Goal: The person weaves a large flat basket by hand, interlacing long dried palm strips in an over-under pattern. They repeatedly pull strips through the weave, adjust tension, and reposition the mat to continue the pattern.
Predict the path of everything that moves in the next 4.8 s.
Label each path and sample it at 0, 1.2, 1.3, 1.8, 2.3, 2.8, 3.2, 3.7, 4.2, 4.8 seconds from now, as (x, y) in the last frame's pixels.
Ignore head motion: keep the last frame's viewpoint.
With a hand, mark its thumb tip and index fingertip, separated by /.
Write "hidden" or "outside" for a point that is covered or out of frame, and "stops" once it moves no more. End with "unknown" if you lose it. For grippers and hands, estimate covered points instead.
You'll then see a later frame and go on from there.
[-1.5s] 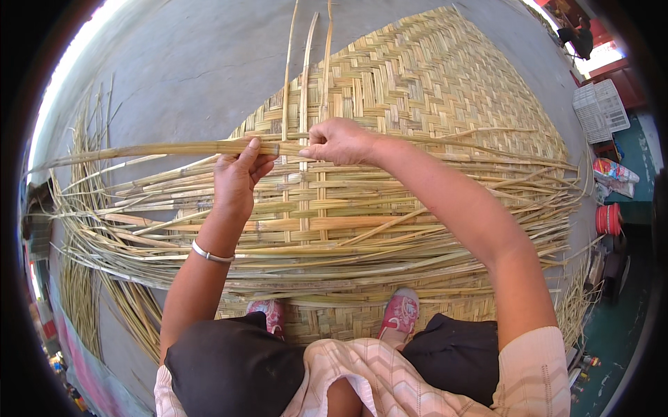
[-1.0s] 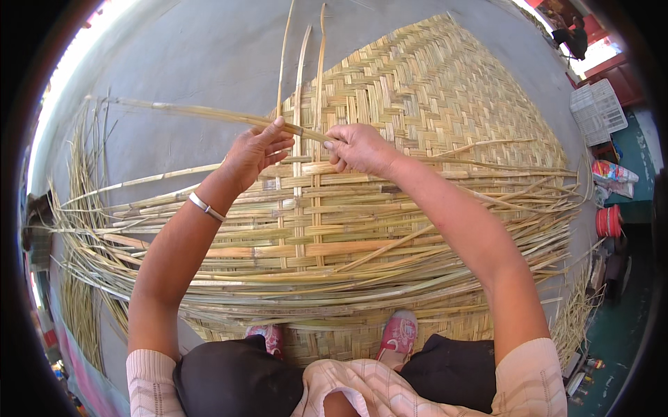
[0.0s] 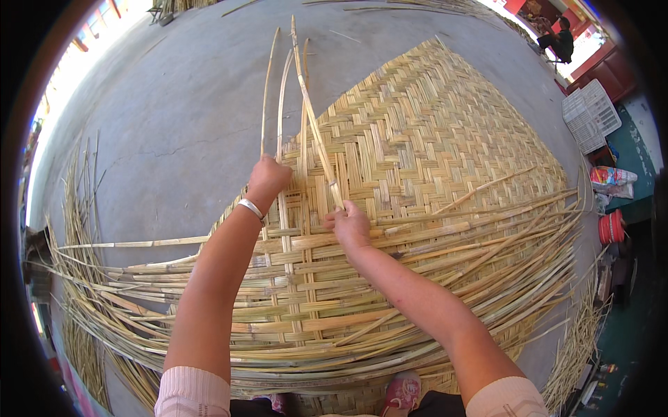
long dried palm strip: (334, 188) (328, 196) (329, 189) (323, 194) (304, 192) (304, 199) (304, 216) (302, 221) (304, 219) (315, 207)
left hand: (283, 169)/(273, 167) (260, 151)/(264, 153) (255, 157)/(255, 152) (255, 202)/(253, 196) (263, 199)/(247, 197) (264, 206)/(248, 206) (264, 218)/(247, 220) (265, 223)/(250, 224) (266, 218)/(255, 219) (265, 208)/(250, 212)
right hand: (337, 208)/(337, 203) (349, 208)/(346, 211) (359, 203)/(358, 207) (363, 195)/(373, 194) (323, 190)/(342, 192) (325, 198)/(341, 195) (332, 212)/(351, 209) (338, 215)/(353, 210) (342, 211)/(359, 209) (371, 198)/(392, 198)

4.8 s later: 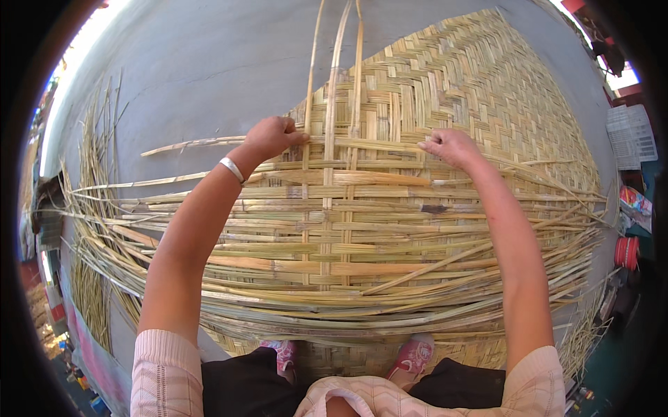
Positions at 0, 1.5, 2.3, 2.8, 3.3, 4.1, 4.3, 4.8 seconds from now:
long dried palm strip: (360, 144) (359, 159) (358, 139) stops
wide yellow-green palm strip: hidden hidden hidden (188, 376) (190, 370) (170, 382) (122, 382) hidden
left hand: (307, 138)/(289, 141) (314, 179)/(315, 157) (209, 240)/(196, 223) (192, 372)/(189, 372) (194, 364)/(195, 367) (168, 381)/(173, 384) (123, 381)/(122, 386) unknown
right hand: (421, 145)/(441, 150) (412, 160)/(426, 165) (367, 272)/(357, 261) (320, 290)/(305, 280) (348, 302)/(344, 293) (352, 290)/(345, 280) (342, 289)/(336, 278) (232, 285)/(232, 261)

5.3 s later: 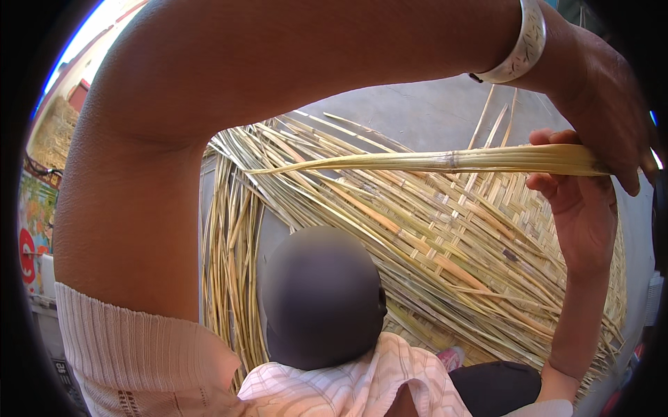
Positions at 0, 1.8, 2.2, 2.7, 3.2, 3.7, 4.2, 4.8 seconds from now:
wide yellow-green palm strip: (491, 160) (618, 276) (504, 103) (531, 248) (517, 255) (492, 267) (503, 269) (494, 262)
right hand: (587, 164)/(556, 116) (603, 311)/(598, 307) (587, 298)/(584, 296) (576, 258)/(568, 253) (550, 261)/(542, 259) (505, 267)/(499, 269) (516, 271)/(507, 270) (526, 271)/(522, 269)

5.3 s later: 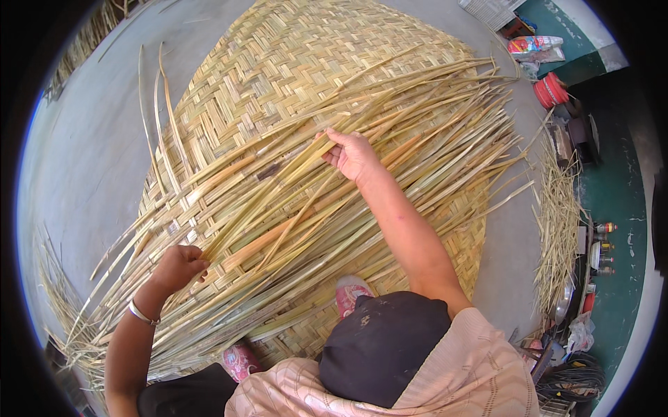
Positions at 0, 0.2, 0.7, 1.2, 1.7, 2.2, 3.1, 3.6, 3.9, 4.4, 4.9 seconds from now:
wide yellow-green palm strip: (266, 198) (269, 195) (278, 161) (226, 137) (132, 160) (120, 155) (189, 88) (240, 88) (264, 108) (269, 105) (268, 112)
left hand: (205, 265)/(204, 268) (204, 272)/(202, 272) (188, 268)/(192, 258) (179, 229)/(187, 211) (161, 180)/(164, 179) (146, 174)/(151, 172) (141, 176)/(145, 182) (151, 187)/(151, 194) (146, 194)/(146, 200) (145, 194)/(143, 203) (144, 197)/(142, 205)
right hand: (329, 129)/(326, 130) (326, 133)/(330, 132) (373, 64)/(376, 65) (114, 53)/(122, 42) (184, 147)/(198, 146) (168, 114)/(161, 131) (244, 14)/(236, 18) (360, 4)/(356, 3) (345, 60)/(346, 60) (363, 63)/(368, 63) (365, 68)/(369, 70)

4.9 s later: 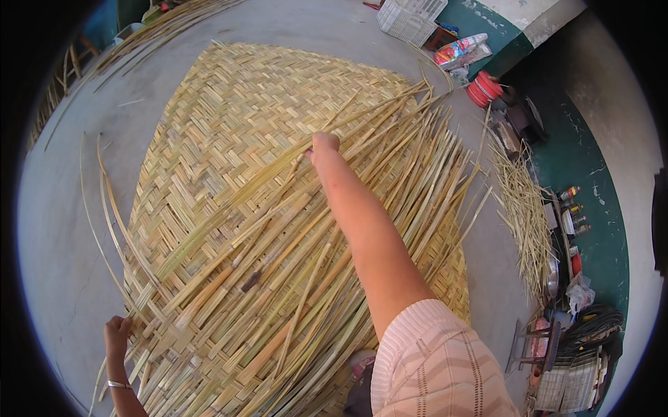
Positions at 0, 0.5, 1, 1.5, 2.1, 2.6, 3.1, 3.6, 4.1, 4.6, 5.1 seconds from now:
wide yellow-green palm strip: (228, 208) (226, 221) (219, 213) (218, 212) (175, 269) (178, 276) (181, 283) (180, 282) (181, 281) (187, 277) (178, 282)
left hand: (126, 318)/(127, 327) (129, 318)/(129, 327) (129, 317)/(130, 325) (131, 317)/(132, 320) (138, 312)/(139, 314) (142, 317)/(143, 321) (146, 325)/(146, 326) (149, 328)/(146, 328) (155, 332)/(142, 326) (177, 323)/(157, 305) (186, 309)/(157, 303)
right hand: (313, 135)/(316, 134) (303, 143)/(302, 143) (255, 170)/(254, 168) (294, 144)/(296, 142) (177, 254)/(182, 243) (179, 265)/(188, 255) (191, 282)/(193, 266) (193, 278)/(190, 262) (194, 279)/(188, 262) (194, 278)/(188, 262) (174, 283)/(169, 278)

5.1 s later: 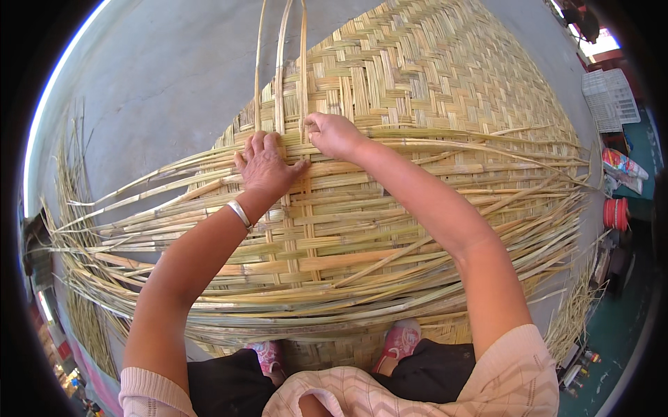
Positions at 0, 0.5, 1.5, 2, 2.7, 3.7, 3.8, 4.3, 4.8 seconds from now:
wide yellow-green palm strip: (294, 137) (295, 110) stops
pale split palm strip: hidden hidden (307, 300) (351, 293) (399, 275) (387, 356) (384, 357) (351, 263) (391, 109)
left hand: (303, 164)/(275, 137) (301, 163)/(277, 136) (282, 190)/(282, 158) (310, 311)/(309, 303) (292, 289)/(276, 298) unknown
right hand: (313, 133)/(309, 126) (292, 112)/(291, 110) (406, 217)/(404, 208) (396, 306)/(388, 304) (440, 273)/(432, 270) (352, 290)/(346, 266) (339, 302)/(332, 276) (422, 148)/(410, 150) (549, 101)/(555, 88)

